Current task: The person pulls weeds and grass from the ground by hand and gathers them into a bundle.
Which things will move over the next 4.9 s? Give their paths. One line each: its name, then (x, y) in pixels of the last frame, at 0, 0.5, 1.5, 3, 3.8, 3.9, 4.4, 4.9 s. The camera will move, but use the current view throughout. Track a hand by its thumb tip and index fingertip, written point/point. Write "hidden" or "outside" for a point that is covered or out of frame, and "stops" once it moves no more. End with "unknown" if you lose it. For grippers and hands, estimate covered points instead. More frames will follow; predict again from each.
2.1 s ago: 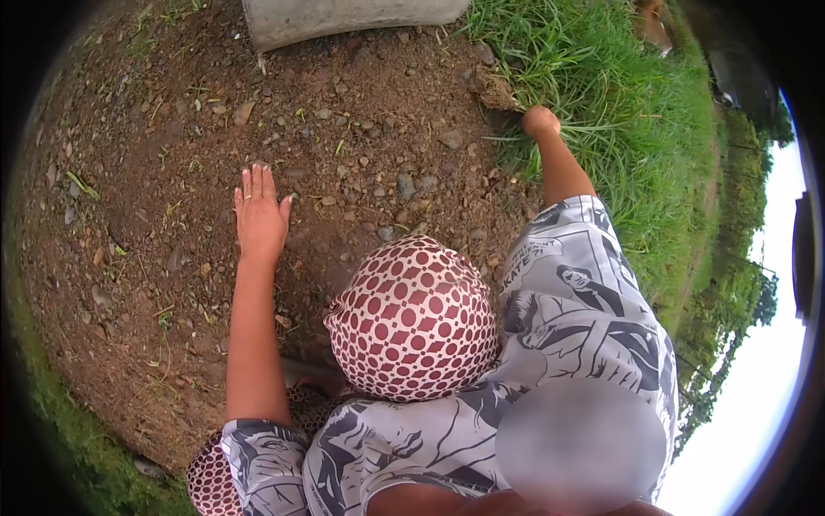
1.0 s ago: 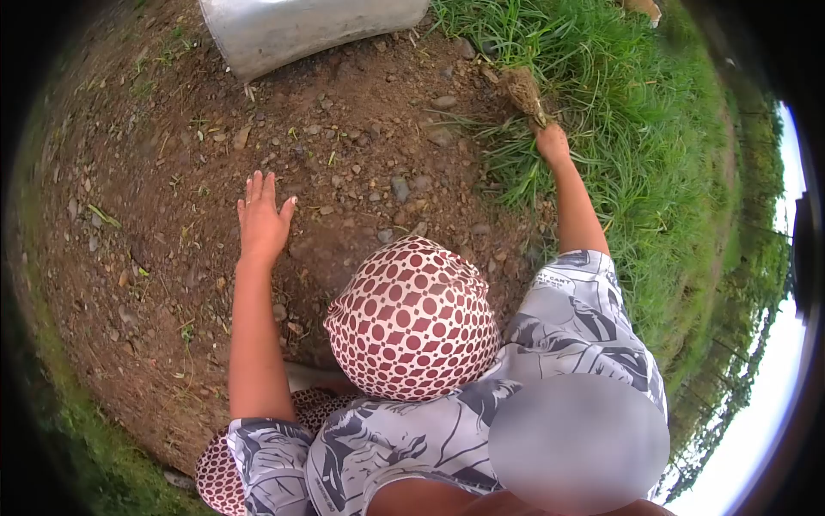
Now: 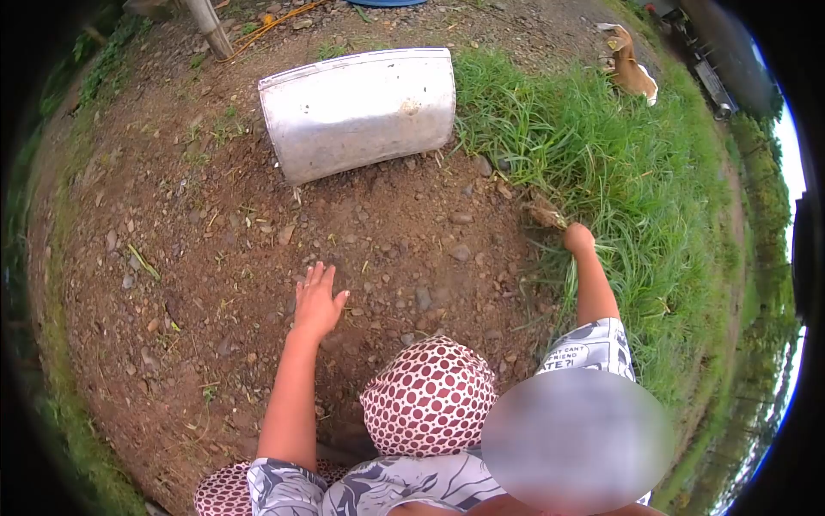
bunch of grass with roots: (562, 226) (554, 229) (572, 211) (331, 300) (329, 312) (330, 312) (328, 305) (320, 319)
left hand: (342, 294)/(329, 267) (341, 297)/(330, 272) (345, 293)/(338, 271) (319, 265)/(319, 277) (320, 272)/(317, 283) (320, 272)/(317, 283) (319, 267)/(320, 277) (308, 285)/(308, 299)
right hand: (568, 232)/(571, 233) (561, 236)/(563, 235) (567, 221)/(574, 218) (532, 247)/(535, 248) (580, 252)/(582, 254) (579, 251)/(580, 254) (561, 234)/(562, 234) (559, 188)/(559, 183)

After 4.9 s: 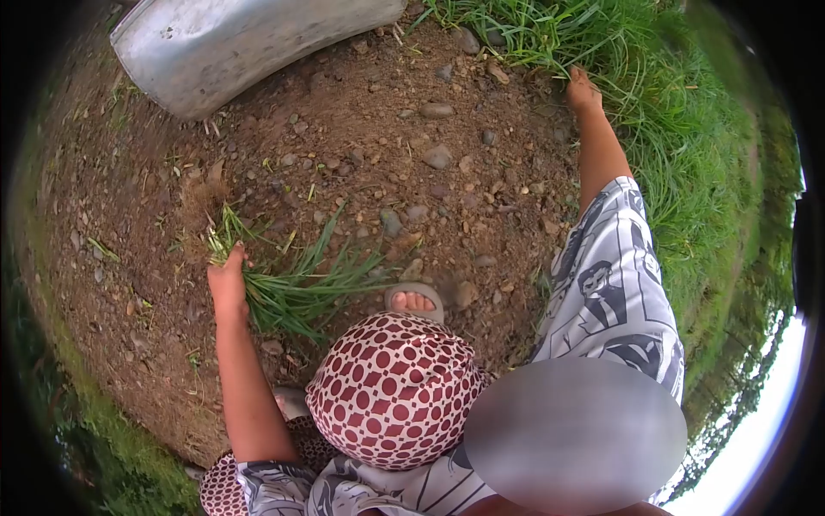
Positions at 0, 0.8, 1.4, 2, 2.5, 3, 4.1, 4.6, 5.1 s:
bunch of grass with roots: (262, 281) (271, 280) (275, 277) (274, 268) (276, 267) (280, 265) (271, 278) (277, 280) (270, 300)
small green weed tuft: hidden hidden hidden hidden hidden hidden (567, 73) (484, 90) (509, 59)
left hand: (238, 243)/(243, 260) (255, 239)/(257, 255) (257, 238)/(260, 252) (255, 227)/(259, 238) (258, 234)/(262, 245) (267, 228)/(270, 237) (255, 238)/(259, 250) (259, 241)/(263, 256) (250, 270)/(256, 286)
right hand: (574, 76)/(572, 69) (574, 85)/(576, 92) (573, 113)/(574, 114) (577, 144)/(576, 135) (569, 80)/(568, 75) (574, 93)/(575, 98) (567, 72)/(568, 79) (505, 88)/(492, 77) (524, 63)/(522, 54)

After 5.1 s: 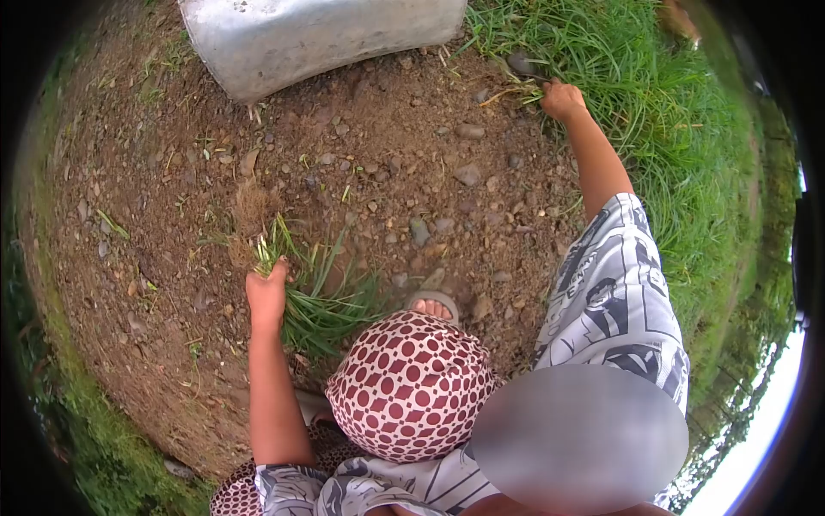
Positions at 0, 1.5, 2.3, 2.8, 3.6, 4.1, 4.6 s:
bunch of grass with roots: (297, 292) (307, 276) (313, 272) (337, 257) (323, 269) stops
small green weed tuft: (536, 92) (543, 115) (501, 120) (298, 227) hidden hidden hidden
left hand: (281, 258)/(283, 276) (298, 235)/(298, 255) (307, 232)/(310, 248) (324, 207)/(337, 211) (311, 242)/(279, 263) (303, 241)/(275, 254) (311, 238)/(278, 252)
right hand: (549, 97)/(548, 88) (547, 124)/(546, 132) (507, 131)/(512, 138) (349, 226)/(342, 210) (503, 52)/(503, 55) (501, 102)/(509, 108) (534, 89)/(533, 85)

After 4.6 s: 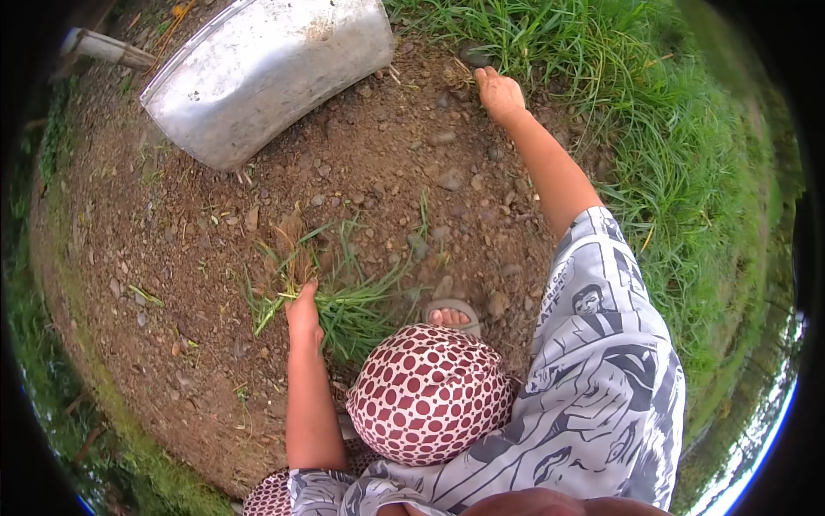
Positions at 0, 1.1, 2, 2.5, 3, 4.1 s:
grass clump with soil-covered roots: hidden (539, 84) (521, 56) (527, 59) (513, 74) (515, 100)
left hand: (314, 279)/(293, 294) (307, 289)/(289, 302) (305, 280)/(283, 301) (309, 281)/(289, 301) (311, 287)/(291, 304) (297, 281)/(279, 294)
right hand: (487, 81)/(486, 77) (518, 99)/(521, 102) (509, 59)/(500, 50) (529, 57)/(530, 59) (520, 78)/(521, 78) (522, 102)/(532, 96)

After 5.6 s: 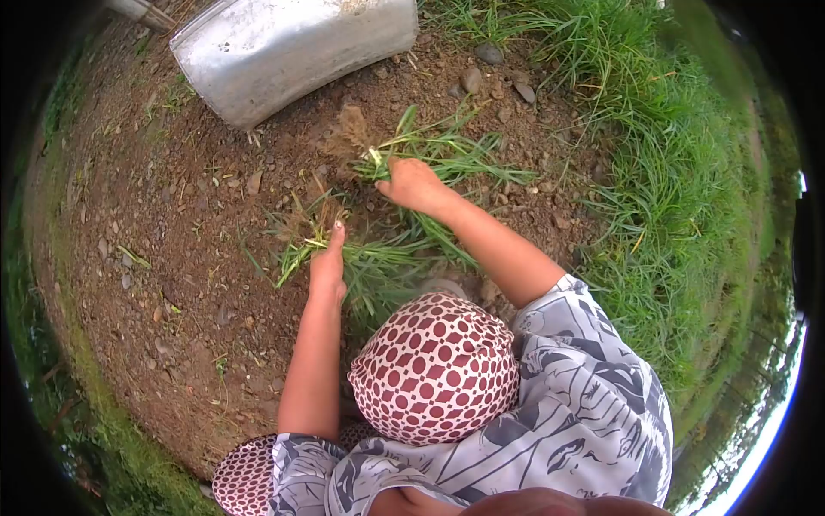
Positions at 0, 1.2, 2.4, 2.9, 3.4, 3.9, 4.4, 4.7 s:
bunch of grass with roots: (357, 258) (369, 242) (373, 230) (371, 233) (360, 235) (357, 238) (361, 235) (353, 239)
left hand: (340, 221)/(334, 243) (334, 240)/(331, 256) (335, 230)/(330, 239) (332, 231)/(318, 246) (317, 226)/(313, 238) (320, 231)/(300, 247) (321, 225)/(310, 238) (309, 231)/(307, 240)
right hand: (386, 184)/(398, 169) (515, 34)/(523, 39) (498, 231)/(503, 227) (606, 194)/(610, 191) (614, 224)/(616, 224) (614, 202)/(617, 200) (607, 193)/(607, 192) (624, 198)/(626, 182)

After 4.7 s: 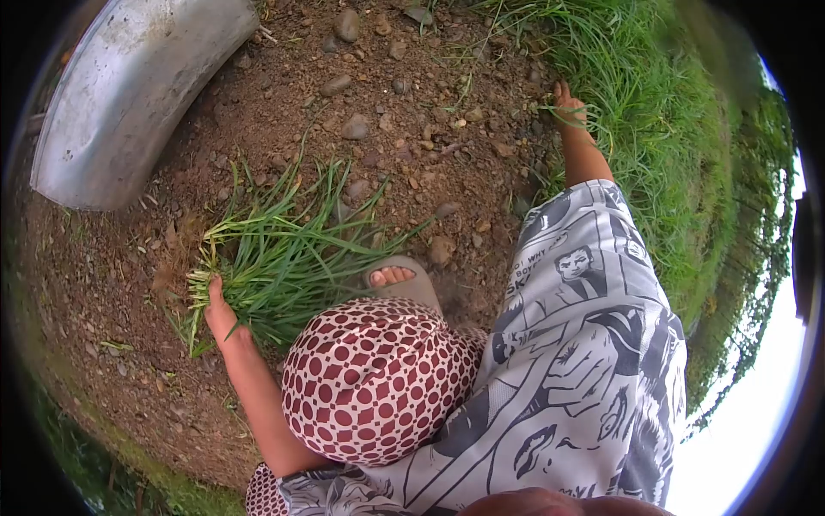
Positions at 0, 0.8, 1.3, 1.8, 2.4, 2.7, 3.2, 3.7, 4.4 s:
grass clump with soil-covered roots: (572, 107) (563, 96) (557, 132) (546, 93) (556, 85) (559, 88) (548, 172) (547, 173) (543, 178)
left hand: (214, 274)/(223, 277) (214, 279)/(213, 295) (202, 274)/(210, 275) (202, 280)/(211, 284) (205, 271)/(212, 273) (210, 273)/(215, 278) (205, 270)/(214, 270) (204, 278)/(211, 275) (211, 281)/(214, 287)
right hand: (562, 98)/(559, 81) (560, 102)/(562, 104) (556, 138)/(559, 139) (550, 87)/(559, 88) (553, 83)/(560, 86) (546, 95)/(557, 89) (541, 180)/(544, 179) (543, 179)/(543, 180) (541, 187)/(542, 187)

